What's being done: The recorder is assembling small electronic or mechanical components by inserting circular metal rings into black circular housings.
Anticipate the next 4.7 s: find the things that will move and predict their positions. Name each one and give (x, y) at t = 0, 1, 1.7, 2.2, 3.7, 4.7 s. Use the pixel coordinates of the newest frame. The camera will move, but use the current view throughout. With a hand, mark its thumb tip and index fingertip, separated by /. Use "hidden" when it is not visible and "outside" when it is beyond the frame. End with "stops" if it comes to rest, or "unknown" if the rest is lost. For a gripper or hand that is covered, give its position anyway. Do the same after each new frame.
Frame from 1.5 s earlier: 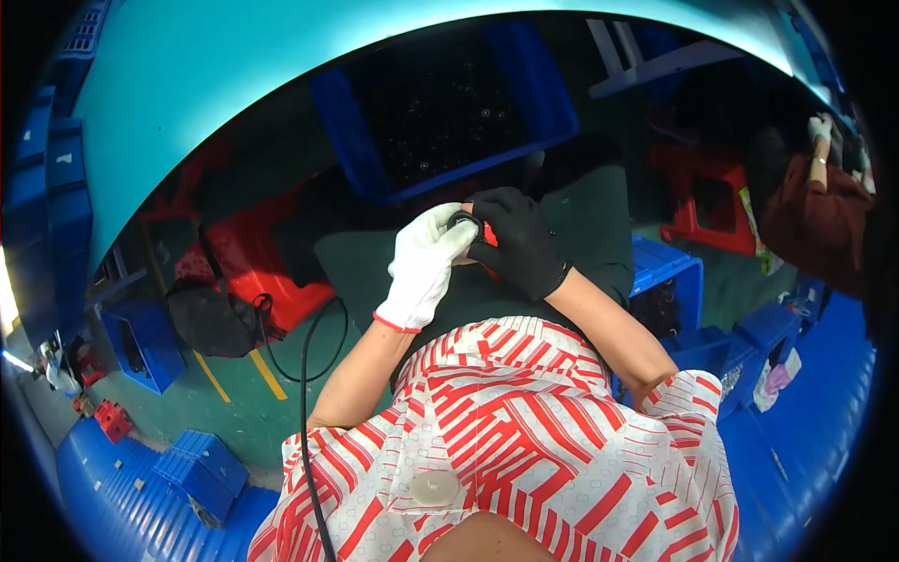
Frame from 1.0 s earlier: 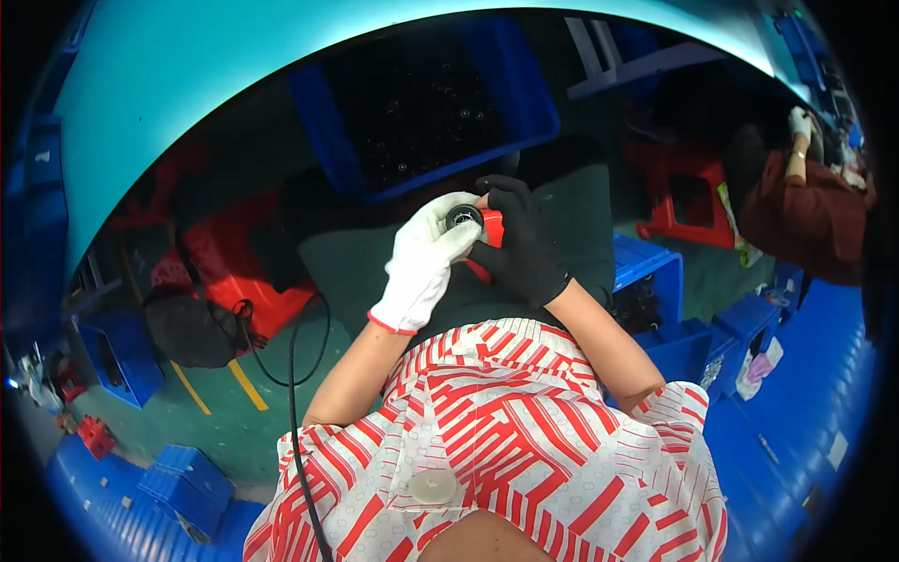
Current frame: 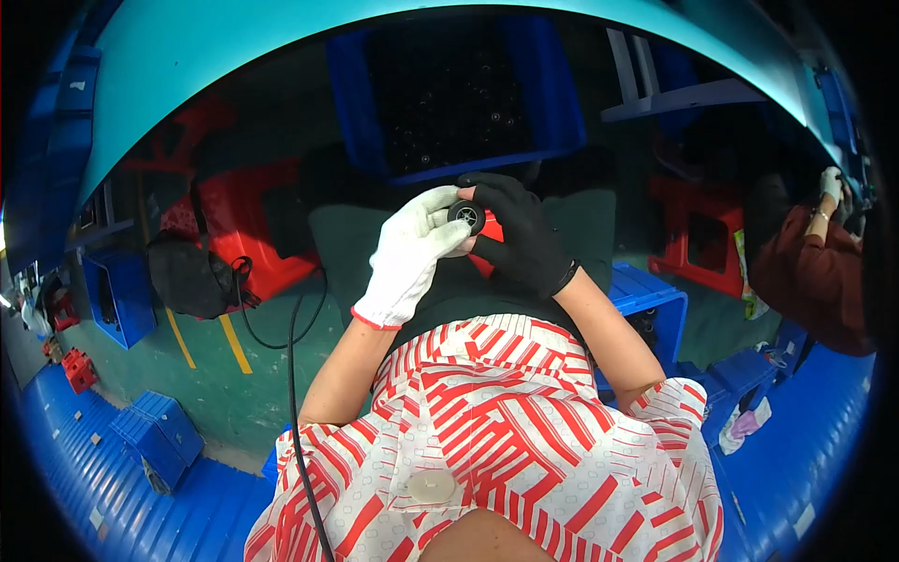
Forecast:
black rubber ring housing: hidden hidden outside (484, 143) (397, 208) (441, 203)
chrome metal ring hub: hidden hidden hidden hidden outside (458, 210)
left hand: (467, 223)/(462, 193) (468, 240)/(445, 185) (437, 212)/(420, 169) (434, 204)/(443, 177) (391, 212)/(399, 188) (428, 214)/(438, 191)
right hand: (468, 239)/(466, 195) (488, 192)/(458, 214) (569, 73)/(581, 40) (495, 176)/(495, 92) outside (468, 223)/(466, 192)

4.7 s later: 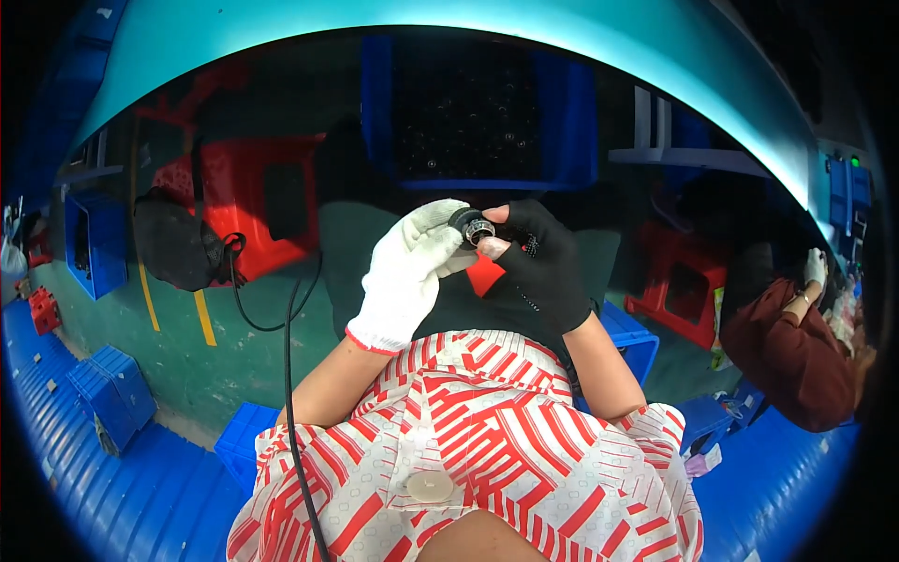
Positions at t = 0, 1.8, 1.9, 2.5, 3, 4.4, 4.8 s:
black rubber ring housing: (466, 223) (459, 254) stops
chrome metal ring hub: (479, 232) hidden hidden hidden hidden hidden (461, 248)
left hand: (451, 231)/(463, 210) (469, 256)/(463, 230) (469, 257)/(465, 232) (469, 253)/(460, 227) (464, 249)/(457, 221) (469, 262)/(464, 229) (463, 251)/(457, 223)
right hand: (487, 246)/(490, 216) (468, 275)/(469, 242) (469, 272)/(470, 242) (479, 261)/(469, 229) (476, 253)/(468, 224) (466, 270)/(469, 244) (466, 267)/(465, 228)

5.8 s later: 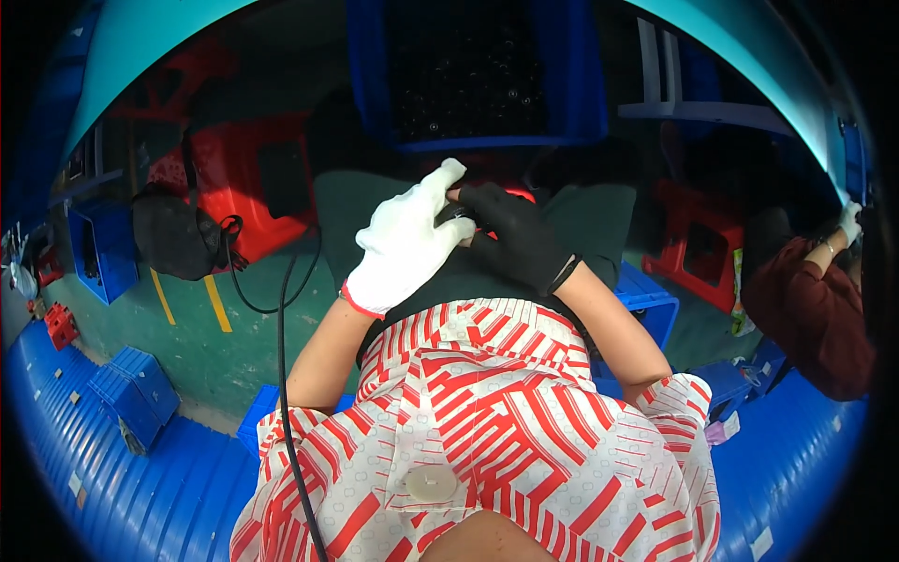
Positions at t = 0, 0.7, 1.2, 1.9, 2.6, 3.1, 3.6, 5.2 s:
black rubber ring housing: (455, 216) (455, 213) (459, 211) (461, 210) (459, 208) (464, 203) (465, 196) hidden
left hand: (463, 220)/(451, 168) (467, 217)/(458, 173) (474, 217)/(459, 173) (463, 217)/(456, 172) (467, 233)/(458, 167) (457, 211)/(461, 183) (446, 199)/(463, 187) (451, 172)/(461, 163)
right hand: (463, 235)/(460, 196) (459, 237)/(458, 197) (465, 236)/(465, 197) (469, 233)/(468, 193) (474, 231)/(473, 190) (479, 220)/(475, 191) (470, 229)/(469, 179) unknown

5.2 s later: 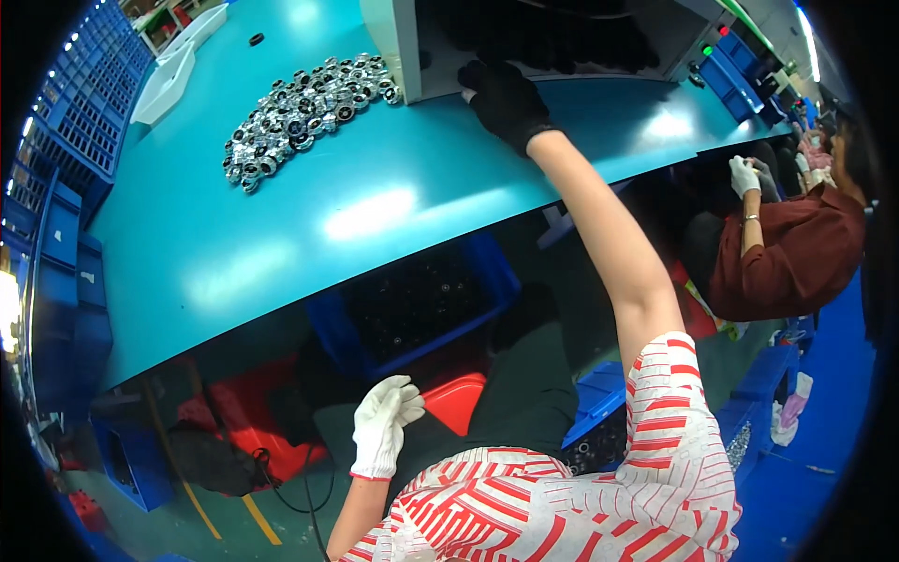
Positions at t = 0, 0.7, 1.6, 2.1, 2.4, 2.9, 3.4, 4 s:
black rubber ring housing: (468, 77) (406, 400) (389, 404) (378, 404) (373, 401) (366, 407) (379, 388) (391, 406)
chrome metal ring hub: hidden hidden hidden (271, 169) (271, 169) (289, 174) (388, 383) hidden
left hand: (395, 391)/(403, 380) (425, 419)/(387, 376) (382, 414)/(389, 388) (372, 412)/(374, 389) (368, 408)/(366, 388) (362, 415)/(359, 394) (375, 397)/(371, 373) (403, 411)/(388, 389)
right hand: (466, 91)/(463, 71) (411, 387)/(402, 387) (406, 416)/(392, 387) (391, 411)/(369, 387) (278, 179)/(271, 165) (301, 184)/(282, 165) (395, 396)/(381, 369) (414, 413)/(389, 398)

